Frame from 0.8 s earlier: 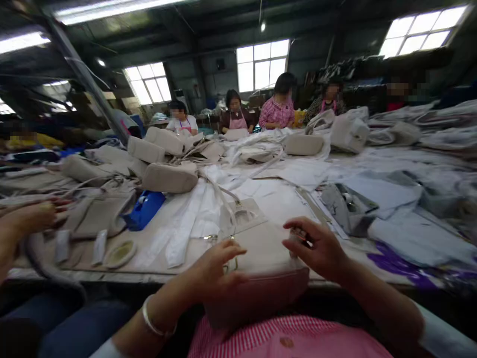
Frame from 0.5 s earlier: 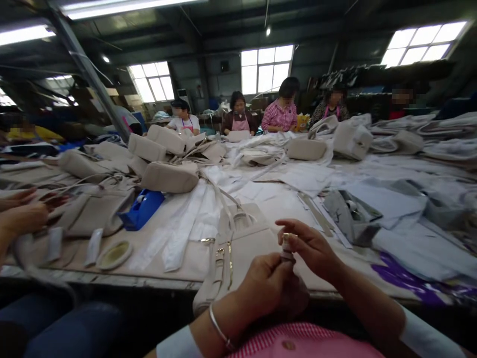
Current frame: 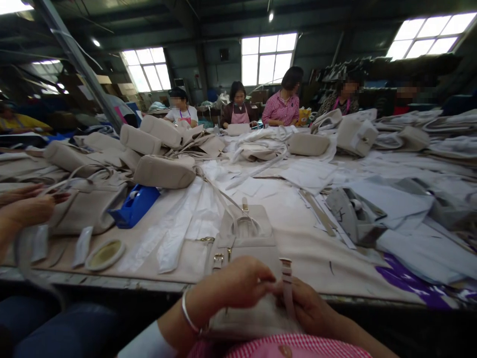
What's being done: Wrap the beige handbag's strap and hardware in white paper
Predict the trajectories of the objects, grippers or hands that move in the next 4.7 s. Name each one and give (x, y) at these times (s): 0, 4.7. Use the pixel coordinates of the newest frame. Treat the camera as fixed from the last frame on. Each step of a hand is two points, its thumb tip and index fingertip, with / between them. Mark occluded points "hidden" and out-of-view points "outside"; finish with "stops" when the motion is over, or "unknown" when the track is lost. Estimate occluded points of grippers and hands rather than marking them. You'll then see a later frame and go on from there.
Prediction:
beige handbag: (250, 273) (253, 114)
left hand: (274, 285)/(277, 284) (249, 91)/(252, 99)
right hand: (284, 301)/(279, 306) (308, 178)/(298, 187)

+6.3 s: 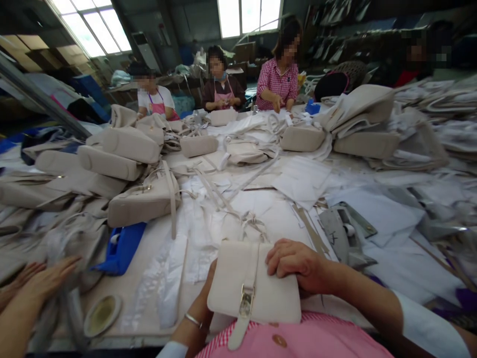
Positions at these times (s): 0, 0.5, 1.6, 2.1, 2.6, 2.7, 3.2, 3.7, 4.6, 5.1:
beige handbag: (255, 286) (247, 276) (270, 328) (250, 332) (288, 348) (266, 293) (267, 313) (269, 340) (259, 333) (259, 333)
white wrapping paper: hidden hidden hidden hidden hidden hidden hidden hidden (299, 195) (295, 217)
right hand: (281, 274)/(287, 285) (280, 269)/(262, 266) (304, 329)/(296, 317) unknown

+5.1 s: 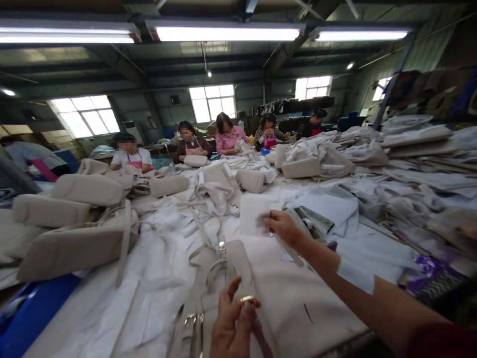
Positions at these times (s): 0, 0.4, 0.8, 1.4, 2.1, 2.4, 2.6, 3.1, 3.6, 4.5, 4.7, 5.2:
white wrapping paper: (254, 216) (270, 323) (283, 342) (275, 353) (280, 351) (285, 339) (285, 342) (288, 333) (288, 330) (295, 325) (294, 332) (283, 325)
right hand: (263, 220)/(259, 220) (280, 340)/(269, 330) (276, 310)/(274, 325) (277, 316)/(294, 335) outside/(285, 346) (286, 348)/(277, 314) (285, 325)/(282, 313) (319, 253)/(314, 250) (331, 236)/(333, 241) (295, 332)/(307, 350) (295, 334)/(310, 356) (284, 318)/(286, 300)

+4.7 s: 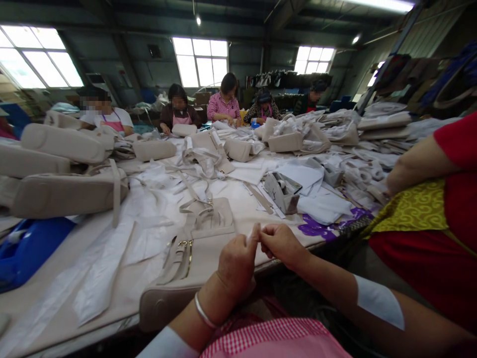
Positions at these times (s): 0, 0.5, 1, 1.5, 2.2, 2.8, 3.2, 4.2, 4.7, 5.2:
white wrapping paper: (254, 237) (249, 233) (246, 240) (250, 239) (248, 237) (247, 238) (247, 235) (243, 233) (255, 233) (249, 234)
left hand: (247, 247)/(252, 230) (248, 233)/(251, 242) (250, 233)/(255, 226) (248, 254)/(247, 269) (247, 257)/(247, 269) (245, 252)/(243, 269) (243, 251)/(241, 267) (238, 260)/(238, 246) (241, 269)/(246, 261) (239, 252)/(244, 256)
right hand: (254, 235)/(262, 245) (249, 229)/(252, 223) (251, 228)/(251, 237) (252, 226)/(255, 234) (240, 242)/(245, 245) (290, 182)/(292, 187) (295, 201)/(297, 208) (251, 246)/(255, 258) (247, 247)/(254, 260) (247, 255)/(241, 256)

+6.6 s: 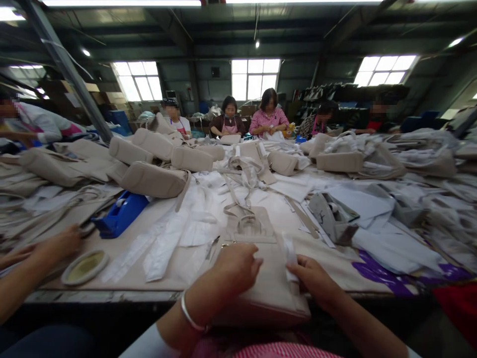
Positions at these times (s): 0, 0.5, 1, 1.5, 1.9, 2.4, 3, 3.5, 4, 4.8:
white wrapping paper: (291, 261) (292, 282) stops
white wrapping paper: hidden (264, 199) (256, 197) (236, 261) (234, 269) (221, 257) (218, 262) (225, 267) (222, 269) (229, 259)
left hand: (260, 262)/(258, 256) (226, 273)/(222, 270) (230, 266)/(227, 270) (233, 254)/(234, 253) (230, 257)/(231, 257) (217, 256)/(212, 244) (214, 258)/(218, 257) (218, 260)/(221, 266) (217, 251)/(231, 264) (229, 248)/(237, 258)
right hand: (283, 264)/(283, 269) (269, 208)/(267, 206) (258, 198)/(259, 198) (233, 238)/(230, 239) (220, 254)/(228, 253) (224, 239)/(224, 243) (221, 266)/(225, 251) (228, 262)/(227, 255) (232, 254)/(242, 258) (242, 264)/(233, 236)

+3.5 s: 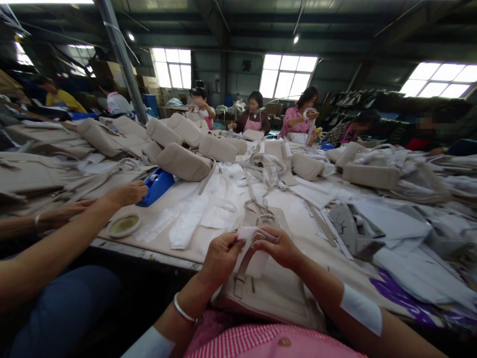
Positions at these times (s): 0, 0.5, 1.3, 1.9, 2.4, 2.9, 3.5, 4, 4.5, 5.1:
white wrapping paper: (252, 247) (251, 247) (257, 241) (264, 246) (257, 257) (259, 247) (260, 245) (262, 242) (264, 242) (265, 239)
left hand: (244, 240)/(245, 247) (249, 231)/(256, 247) (257, 232)/(261, 243) (262, 246)/(263, 257) (258, 251)/(260, 266) (250, 256)/(255, 255) (262, 251)/(258, 249) (267, 245)/(261, 260) (267, 244)/(257, 259) (267, 242)/(257, 254)
right hand: (254, 244)/(252, 238) (259, 237)/(267, 244) (270, 247)/(264, 221) (265, 249)/(263, 233) (267, 243)/(266, 237) (264, 240)/(263, 235) (265, 240)/(263, 237) (265, 241)/(264, 238) (312, 221)/(312, 218) (383, 234)/(383, 241)

